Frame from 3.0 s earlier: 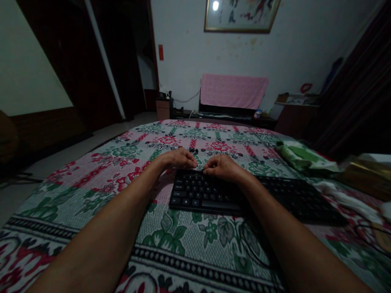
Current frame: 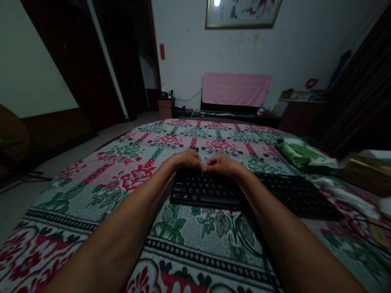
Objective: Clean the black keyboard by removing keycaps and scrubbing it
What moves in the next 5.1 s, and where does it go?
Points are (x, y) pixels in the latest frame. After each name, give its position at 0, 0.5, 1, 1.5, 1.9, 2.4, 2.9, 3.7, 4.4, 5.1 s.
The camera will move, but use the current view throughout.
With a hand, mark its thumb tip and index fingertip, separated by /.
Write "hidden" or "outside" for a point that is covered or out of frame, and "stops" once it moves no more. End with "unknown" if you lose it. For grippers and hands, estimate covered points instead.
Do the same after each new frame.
left hand: (202, 171)/(199, 169) (201, 170)/(199, 170) (194, 172)/(194, 173) (197, 171)/(194, 172) (198, 165)/(197, 167) (199, 171)/(196, 174) (199, 170)/(196, 172) (200, 171)/(197, 174) (201, 172)/(197, 175) (206, 173)/(197, 174)

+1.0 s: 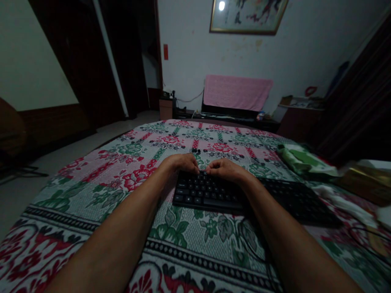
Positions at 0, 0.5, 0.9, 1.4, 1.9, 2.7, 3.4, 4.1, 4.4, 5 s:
left hand: (196, 174)/(197, 175) (199, 173)/(196, 174) (201, 167)/(200, 169) (202, 173)/(198, 176) (201, 172)/(199, 174) (203, 174)/(199, 176) (204, 175)/(199, 177) (209, 176)/(199, 177) stops

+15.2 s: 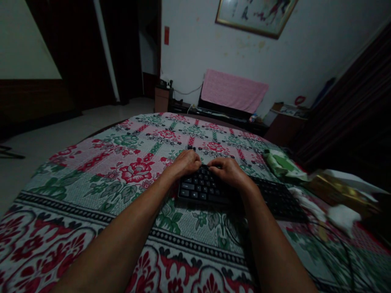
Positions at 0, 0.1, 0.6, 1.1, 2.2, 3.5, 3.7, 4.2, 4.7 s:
black keycap: (194, 149) (194, 149) (194, 149) (194, 149) (194, 149) (194, 149) (194, 149) (195, 149) (199, 158)
left hand: (199, 163)/(200, 167) (199, 163)/(200, 167) (200, 163)/(201, 167) (200, 163)/(200, 167) (200, 165)/(202, 167) (199, 170)/(196, 176) (193, 160)/(188, 169) (190, 159)/(188, 167) (199, 158)/(198, 158)
right hand: (211, 169)/(206, 168) (212, 168)/(207, 168) (213, 166)/(210, 167) (212, 167)/(209, 166) (213, 169)/(208, 169) (206, 166)/(207, 172) (203, 156)/(200, 154) (198, 152)/(194, 152) (201, 157)/(200, 158)

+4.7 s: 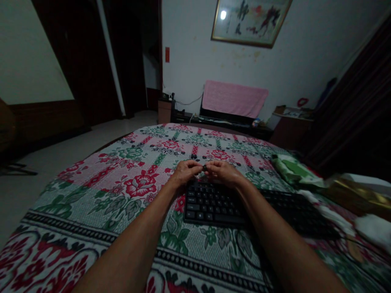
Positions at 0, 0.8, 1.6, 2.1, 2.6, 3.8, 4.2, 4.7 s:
black keycap: (204, 168) (207, 173) (209, 183) (208, 184) (209, 185) stops
left hand: (203, 168)/(203, 168) (204, 173)/(204, 175) (205, 183)/(201, 186) (204, 183)/(200, 185) (206, 183)/(201, 186) stops
right hand: (206, 167)/(205, 168) (209, 175)/(204, 174) (207, 183)/(212, 188) (207, 183)/(209, 188) (210, 187)/(206, 186) (209, 185)/(208, 186) (209, 186)/(208, 188) (208, 184)/(211, 189)

